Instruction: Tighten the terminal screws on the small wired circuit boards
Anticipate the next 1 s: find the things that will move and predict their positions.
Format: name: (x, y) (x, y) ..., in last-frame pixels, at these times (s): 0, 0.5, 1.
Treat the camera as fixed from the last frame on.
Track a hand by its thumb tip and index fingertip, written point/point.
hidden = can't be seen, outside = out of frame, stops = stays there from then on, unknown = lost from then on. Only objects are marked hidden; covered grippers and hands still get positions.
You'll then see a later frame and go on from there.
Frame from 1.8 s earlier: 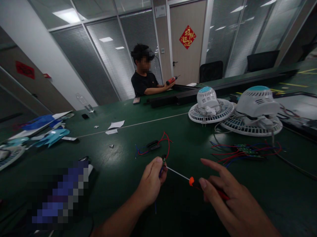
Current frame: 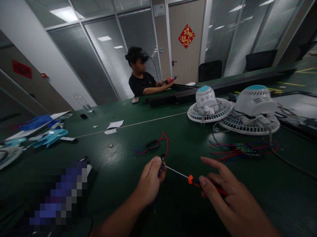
right hand: (203, 180)/(200, 161) (202, 171)/(201, 159) (202, 170)/(200, 161)

